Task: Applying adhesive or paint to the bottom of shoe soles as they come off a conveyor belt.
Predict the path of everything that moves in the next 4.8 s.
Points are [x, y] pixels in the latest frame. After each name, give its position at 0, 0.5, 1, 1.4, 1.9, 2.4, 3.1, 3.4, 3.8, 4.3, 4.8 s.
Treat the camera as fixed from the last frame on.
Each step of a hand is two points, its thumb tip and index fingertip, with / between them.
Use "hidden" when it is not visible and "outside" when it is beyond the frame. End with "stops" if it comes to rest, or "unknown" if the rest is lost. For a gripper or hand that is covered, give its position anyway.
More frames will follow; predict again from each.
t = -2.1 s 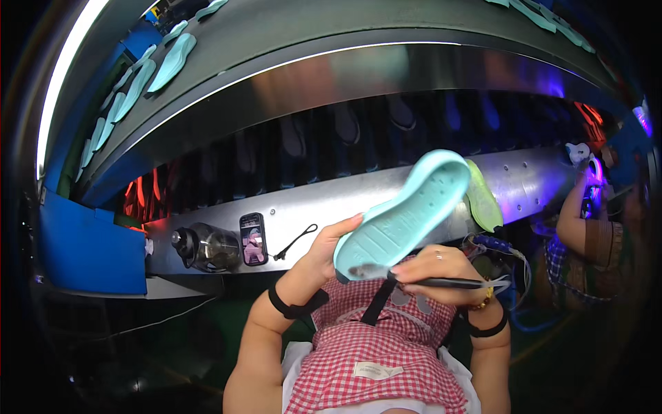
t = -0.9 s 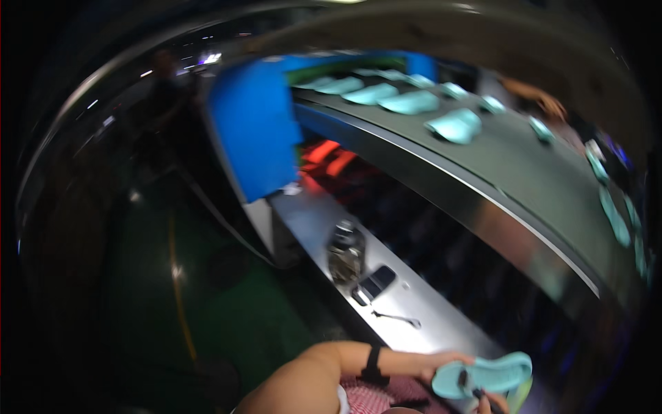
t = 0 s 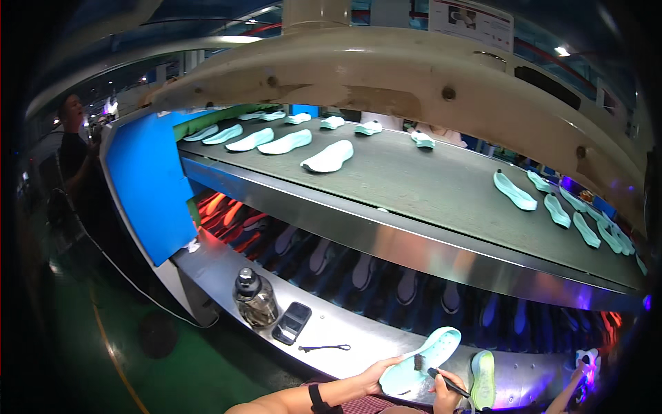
light blue shoe sole: [421, 362] [418, 369] [422, 336] [380, 169] [368, 164] stops
light blue shoe sole: [514, 191] [514, 191] [514, 191] [514, 191] [514, 191] [514, 191] [513, 189] [511, 191] [515, 190] [482, 239] [416, 365]
black-handled glue brush with tube: [443, 379] [452, 370] [444, 393] [461, 387] [461, 388] [461, 389] [477, 383] [470, 371] [469, 372] [480, 388] [482, 390]
left hand: [403, 359]/[415, 361] [405, 367]/[414, 369] [394, 336]/[406, 338] [346, 187]/[373, 175] [343, 169]/[362, 176] [489, 203]/[480, 190] [535, 213]/[533, 193] [526, 218]/[523, 199] [520, 220]/[516, 210] [483, 248]/[478, 235] [412, 351]/[431, 363]
right hand: [439, 379]/[440, 372] [443, 367]/[451, 359] [464, 393]/[455, 384] [483, 390]/[474, 382] unknown

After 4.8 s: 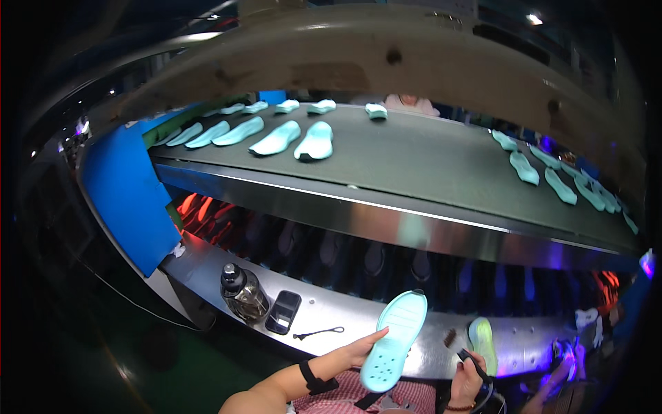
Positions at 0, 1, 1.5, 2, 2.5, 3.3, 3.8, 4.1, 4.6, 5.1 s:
light blue shoe sole: [395, 341] [410, 347] [412, 348] [412, 347] [407, 329] [403, 319] [404, 322] [403, 331] [394, 333] [394, 334]
black-handled glue brush with tube: [470, 360] [429, 343] [443, 347] [450, 353] [456, 365] [441, 384] [442, 372] [437, 367] [431, 365] [430, 366]
left hand: [388, 326]/[411, 337] [388, 323]/[419, 326] [387, 318]/[424, 323] [389, 317]/[427, 322] [377, 307]/[422, 312] [371, 302]/[417, 302] [369, 308]/[413, 307] [371, 319]/[409, 318] [365, 326]/[400, 322] [365, 329]/[398, 325]
right hand: [466, 364]/[469, 356] [421, 341]/[424, 333] [430, 356]/[433, 345] [437, 360]/[438, 350] [436, 370]/[438, 360] [428, 379]/[431, 369] [432, 375]/[434, 365] [428, 373]/[428, 365] stops

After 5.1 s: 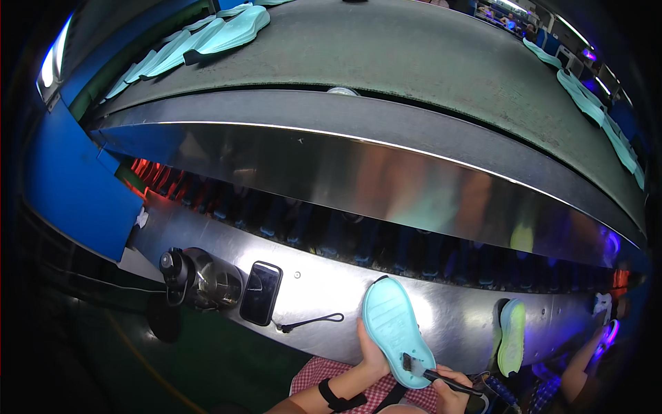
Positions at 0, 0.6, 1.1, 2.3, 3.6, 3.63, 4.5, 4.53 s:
light blue shoe sole: [398, 332] [410, 341] [425, 351] [491, 369] [473, 401] [474, 402] [468, 390] [467, 390]
black-handled glue brush with tube: [442, 379] [445, 382] [463, 402] outside outside outside outside outside
right hand: [435, 383]/[439, 374] [437, 386]/[436, 377] [455, 407]/[461, 394] outside outside outside outside outside

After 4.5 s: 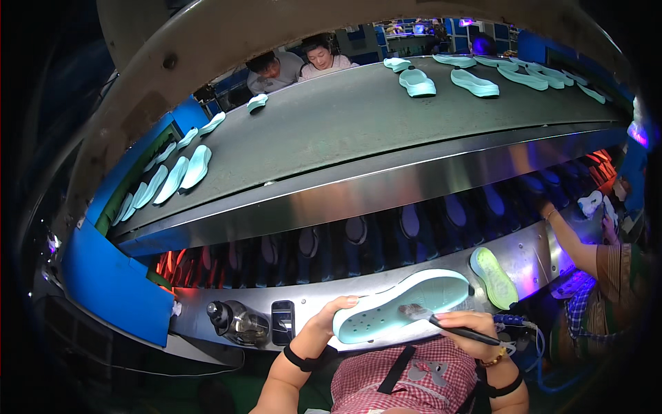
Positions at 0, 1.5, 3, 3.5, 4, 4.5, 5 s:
light blue shoe sole: [401, 306] [374, 302] [372, 299] [374, 301] [379, 288] [397, 269] [407, 265]
black-handled glue brush with tube: [453, 327] [426, 327] [434, 336] [435, 338] [438, 332] [443, 339] [446, 321]
left hand: [353, 302]/[372, 301] [330, 287]/[380, 271] [322, 292]/[367, 271] [325, 291]/[367, 270] [335, 289]/[375, 267] [364, 289]/[405, 273] [371, 285]/[407, 273]
right hand: [442, 342]/[440, 331] [408, 345]/[407, 334] [423, 344]/[425, 331] [425, 345]/[425, 332] [431, 338]/[429, 327] [427, 348]/[425, 335] [433, 336]/[429, 323]

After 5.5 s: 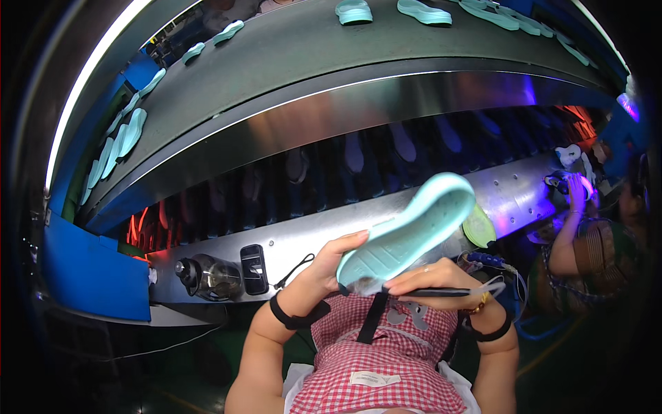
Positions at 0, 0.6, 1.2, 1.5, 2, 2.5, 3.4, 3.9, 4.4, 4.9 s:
light blue shoe sole: [407, 234] [391, 259] [401, 238] [401, 229] [348, 218] [169, 100] [164, 101] stops
light blue shoe sole: [354, 11] [354, 11] [354, 11] [354, 11] [354, 11] [354, 11] [339, 15] [338, 102] [381, 251] [361, 240]
black-handled glue brush with tube: [412, 291] [435, 290] [426, 254] [433, 247] [438, 271] [443, 247] [464, 235] [470, 228] [426, 241] [404, 279]
left hand: [359, 233]/[388, 233] [370, 249]/[384, 253] [368, 239]/[390, 236] [369, 237]/[390, 232] [301, 242]/[330, 225] [140, 143]/[169, 120] [348, 37]/[340, 21] [321, 155]/[316, 130] [339, 234]/[390, 229] [329, 229]/[364, 217]
right hand: [408, 305]/[397, 296] [435, 293]/[420, 289] [423, 260]/[416, 252] [433, 248]/[429, 239] [435, 277]/[432, 264] [447, 251]/[444, 242] [462, 237]/[464, 229] [472, 231]/[471, 223] [423, 242]/[421, 233] [396, 280]/[391, 272]

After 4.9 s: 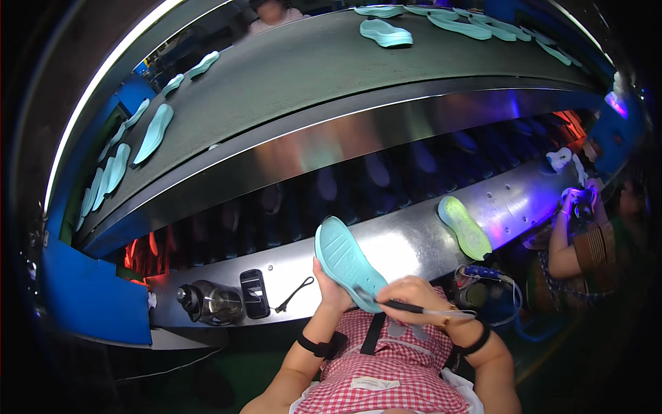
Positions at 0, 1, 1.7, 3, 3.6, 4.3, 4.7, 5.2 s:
light blue shoe sole: [350, 265] [333, 253] [357, 223] [374, 270] [350, 262] [338, 251] [343, 227] [360, 216]
black-handled glue brush with tube: [391, 303] [423, 292] [413, 279] [436, 311] [413, 323] [431, 285] [419, 274] [405, 296]
left hand: [316, 257]/[351, 243] [282, 256]/[334, 227] [315, 257]/[357, 238] [319, 264]/[353, 261] [309, 251]/[359, 237] [289, 247]/[342, 220] [310, 242]/[356, 215] [327, 242]/[367, 221]
right hand: [383, 304]/[378, 297] [406, 311]/[401, 301] [410, 290]/[402, 279] [429, 319]/[422, 309] [405, 316]/[401, 308] [416, 306]/[408, 295] [417, 285]/[409, 274] [403, 299]/[394, 287]

